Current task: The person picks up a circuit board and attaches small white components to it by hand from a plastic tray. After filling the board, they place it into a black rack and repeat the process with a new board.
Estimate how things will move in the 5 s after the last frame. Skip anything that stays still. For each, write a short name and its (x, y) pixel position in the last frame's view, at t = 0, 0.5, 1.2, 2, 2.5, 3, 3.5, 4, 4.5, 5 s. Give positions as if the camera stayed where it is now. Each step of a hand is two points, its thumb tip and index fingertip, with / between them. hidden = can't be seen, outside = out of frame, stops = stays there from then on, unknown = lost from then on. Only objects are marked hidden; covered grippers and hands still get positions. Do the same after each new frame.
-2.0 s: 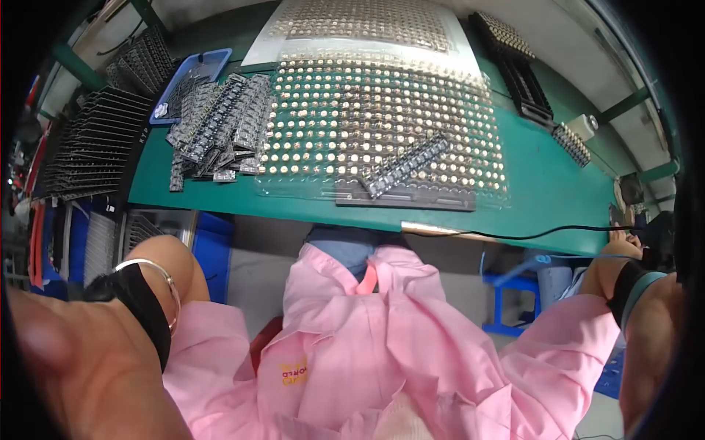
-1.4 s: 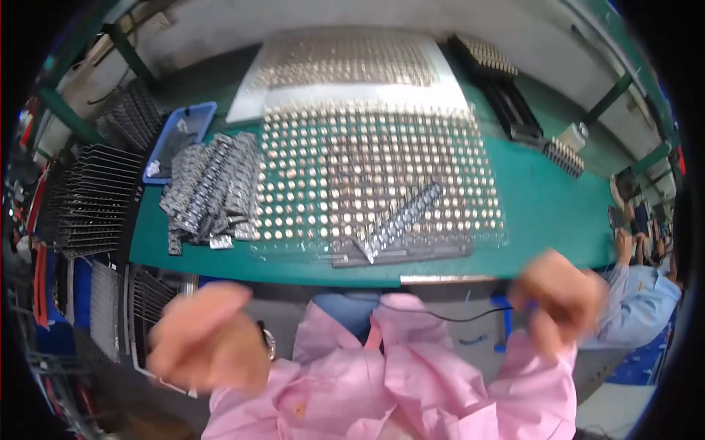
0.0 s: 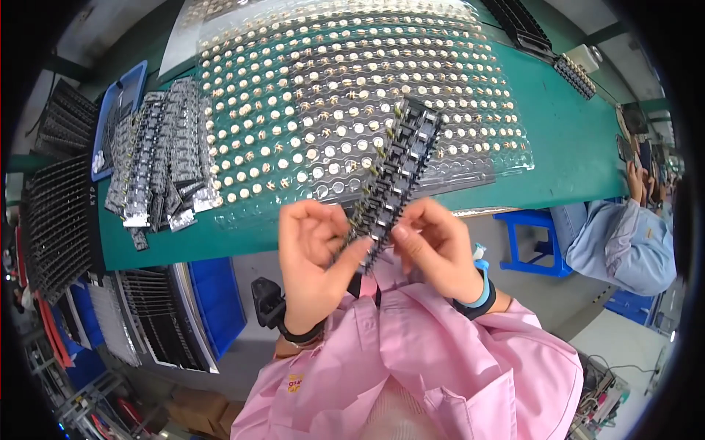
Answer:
long black circuit board strip: (394, 181) (375, 249) (224, 377) (205, 365) (265, 272) (273, 313) (267, 301) (263, 291) (259, 281) (257, 305)
left hand: (370, 248)/(330, 209) (348, 268)/(337, 242) (231, 295)/(216, 281) (240, 291)/(229, 274) (243, 269)/(239, 252) (263, 319)/(269, 312) (260, 263)/(267, 263) (251, 250)/(258, 252) (247, 275)/(250, 274) (248, 305)/(252, 292)
right hand: (403, 226)/(400, 214) (523, 156)/(521, 150) (325, 267)/(340, 259) (360, 316)/(354, 309) (543, 150)/(544, 145) (502, 247)/(498, 252) (430, 245)/(428, 240) (432, 234)/(431, 226) (542, 212)/(542, 208) (523, 145)/(529, 144)

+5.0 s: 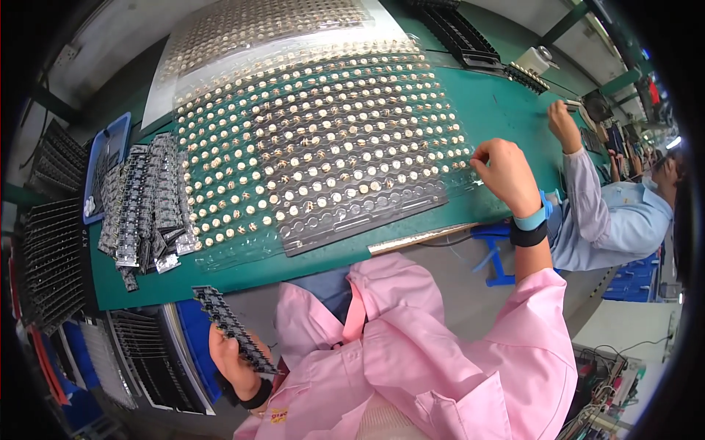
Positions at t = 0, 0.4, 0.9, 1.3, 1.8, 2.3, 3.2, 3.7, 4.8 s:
long black circuit board strip: (235, 332) (286, 259) (352, 229) (363, 235) (365, 240) (379, 261) (380, 264) (348, 264) (352, 264)
small round white component: hidden (476, 160) (412, 214) (386, 222) (407, 213) (419, 204) (408, 204) (371, 199) (374, 197)
left hand: (231, 337)/(235, 326) (271, 273)/(281, 261) (336, 241)/(344, 223) (353, 246)/(361, 238) (360, 261)/(362, 239) (366, 283)/(363, 265) (374, 282)/(368, 267) (356, 270)/(354, 255) (354, 268)/(347, 246)
right hand: (477, 161)/(483, 159) (483, 159)/(487, 158) (423, 212)/(424, 207) (393, 226)/(394, 218) (410, 222)/(405, 204) (427, 210)/(421, 189) (413, 210)/(411, 196) (460, 176)/(460, 164) (468, 162)/(470, 156)

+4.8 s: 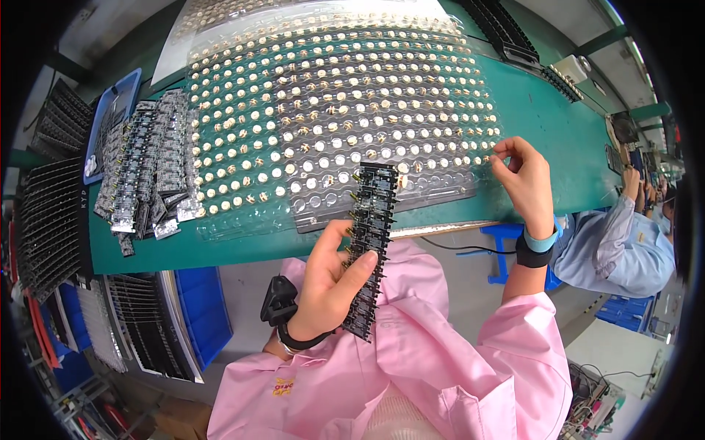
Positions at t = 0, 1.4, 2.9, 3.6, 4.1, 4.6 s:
long black circuit board strip: (369, 250) (398, 247) (395, 245) (394, 244) (394, 244) (380, 241)
small round white component: (402, 180) (434, 184) (432, 176) (430, 173) (432, 182) (413, 172)
small round white component: (492, 158) (434, 204) (429, 198) (427, 195) (429, 202) (410, 192)
small round white component: hidden hidden (452, 203) (427, 216) (425, 221) (407, 213)
left hand: (372, 255)/(366, 230) (401, 260)/(393, 237) (399, 253)/(392, 231) (399, 255)/(389, 232) (399, 258)/(387, 233) (388, 251)/(374, 227)
right hand: (500, 158)/(502, 152) (436, 215)/(441, 199) (463, 206)/(443, 197) (431, 219)/(434, 208) (427, 223)/(436, 214) (485, 180)/(487, 171)

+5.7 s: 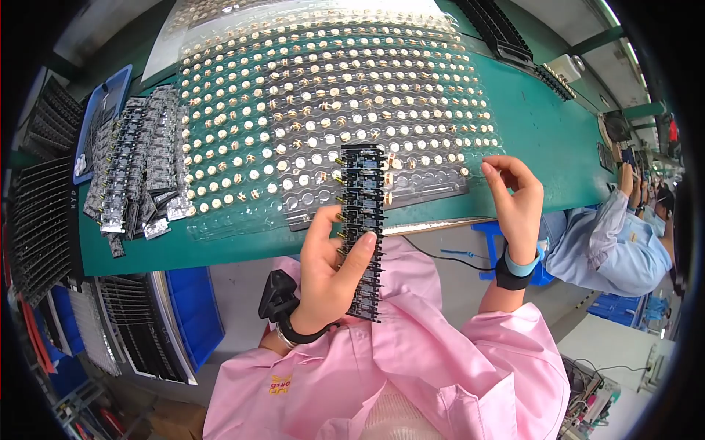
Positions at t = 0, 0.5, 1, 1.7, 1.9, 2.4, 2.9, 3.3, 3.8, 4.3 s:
long black circuit board strip: (363, 231) (367, 231) (367, 235) (376, 233) (380, 235) (376, 233) (377, 233) (369, 236) (361, 232) (356, 230)
small round white component: (389, 162) (395, 163) (396, 164) (408, 164) (413, 166) (408, 164) (408, 164) (396, 165) (391, 164) (383, 161)
small round white component: (389, 179) (393, 181) (393, 184) (405, 182) (410, 186) (406, 184) (407, 183) (397, 184) (386, 177) (380, 174)
small round white component: (388, 198) (392, 200) (392, 203) (403, 202) (409, 205) (405, 203) (405, 203) (396, 204) (385, 197) (380, 193)
small round white component: hidden (465, 173) (465, 174) (430, 211) (410, 221) (405, 223) (403, 223) (394, 223) (384, 216) (379, 213)
left hand: (371, 236)/(356, 215) (375, 237)/(361, 218) (375, 239)/(360, 218) (383, 243)/(369, 219) (386, 246)/(372, 222) (384, 244)/(369, 220) (383, 244)/(368, 220) (375, 244)/(362, 219) (368, 234)/(356, 213) (362, 230)/(351, 212)
right hand: (490, 167)/(492, 165) (474, 170)/(479, 169) (472, 171)/(480, 171) (428, 215)/(435, 198) (412, 231)/(423, 210) (407, 233)/(415, 217) (405, 234)/(412, 220) (456, 185)/(460, 173) (409, 168)/(409, 159) (407, 162)/(401, 159)

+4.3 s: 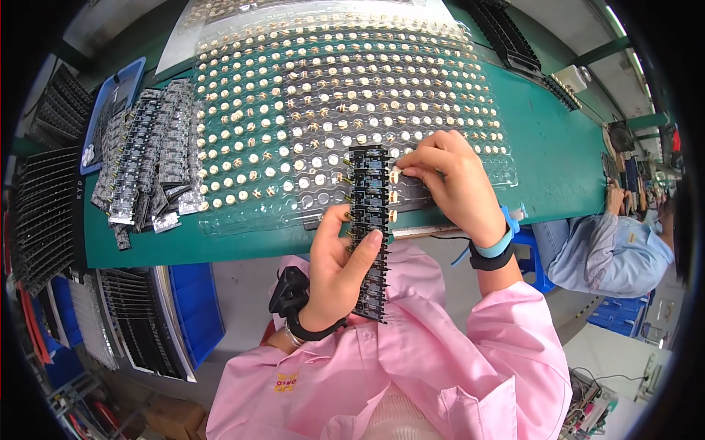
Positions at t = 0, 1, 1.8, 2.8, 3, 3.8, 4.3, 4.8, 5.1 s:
long black circuit board strip: (370, 231) (395, 244) (400, 248) (378, 243) (377, 243) (386, 231) stops
small round white component: (397, 165) (431, 178) (440, 184) (411, 167) (411, 167) (408, 150) (416, 153) (409, 151) (414, 155)
small round white component: (395, 177) (429, 198) (435, 205) (409, 186) (407, 185) (409, 169) (416, 173) stops
small round white component: (394, 196) (425, 217) (430, 225) (406, 204) (405, 205) (410, 190) (416, 194) stops
small round white component: (393, 216) (421, 236) (424, 242) (402, 224) (402, 224) (410, 210) stops
small round white component: hidden hidden hidden (472, 164) (465, 164) (422, 232) (415, 235) stops
left hand: (376, 232)/(365, 213) (399, 253)/(392, 229) (404, 258)/(398, 235) (380, 239)/(384, 217) (381, 241)/(383, 219) (390, 231)/(386, 210) stops
right hand: (420, 167)/(415, 163) (435, 182)/(438, 167) (442, 185)/(447, 176) (490, 159)/(494, 157) (477, 163)/(486, 164) (418, 241)/(423, 224) (415, 246)/(424, 224) (416, 238)/(425, 223) (418, 237)/(431, 228)

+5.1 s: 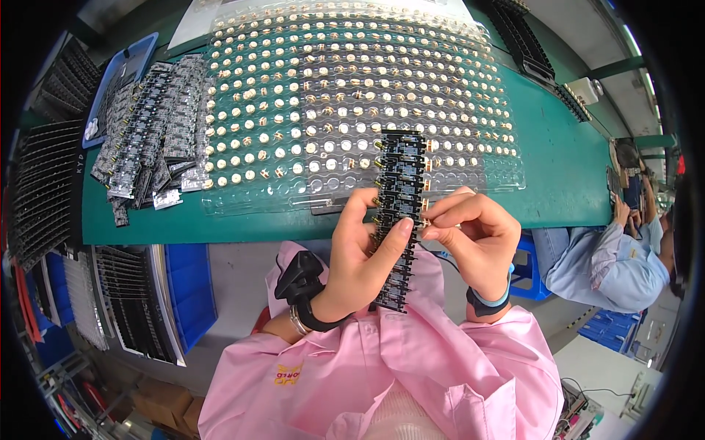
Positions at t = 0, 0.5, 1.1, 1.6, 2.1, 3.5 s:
long black circuit board strip: (398, 220) (382, 215) (380, 216) (385, 211) (390, 213) (374, 210)
small round white component: (430, 146) (405, 134) (403, 135) (408, 130) (413, 132) (388, 128)
small round white component: (428, 165) (405, 154) (404, 154) (409, 148) (414, 151) (392, 147)
small round white component: (427, 185) (405, 174) (404, 174) (410, 168) (415, 171) (394, 166)
small round white component: (425, 203) (405, 194) (404, 194) (410, 189) (415, 191) (395, 188)
small round white component: (424, 223) (404, 214) (403, 214) (410, 209) (414, 212) (396, 208)
small round white component: hidden hidden (478, 160) (421, 224) (415, 232) (397, 228)
left hand: (405, 223)/(393, 201) (387, 217)/(382, 195) (384, 213)/(379, 194) (392, 208)/(382, 191) (393, 213)/(387, 186) (377, 207)/(370, 188)
right hand: (428, 229)/(442, 221) (501, 168)/(506, 161) (484, 162)/(490, 164) (423, 231)/(423, 216) (420, 241)/(423, 218) (471, 163)/(479, 163)

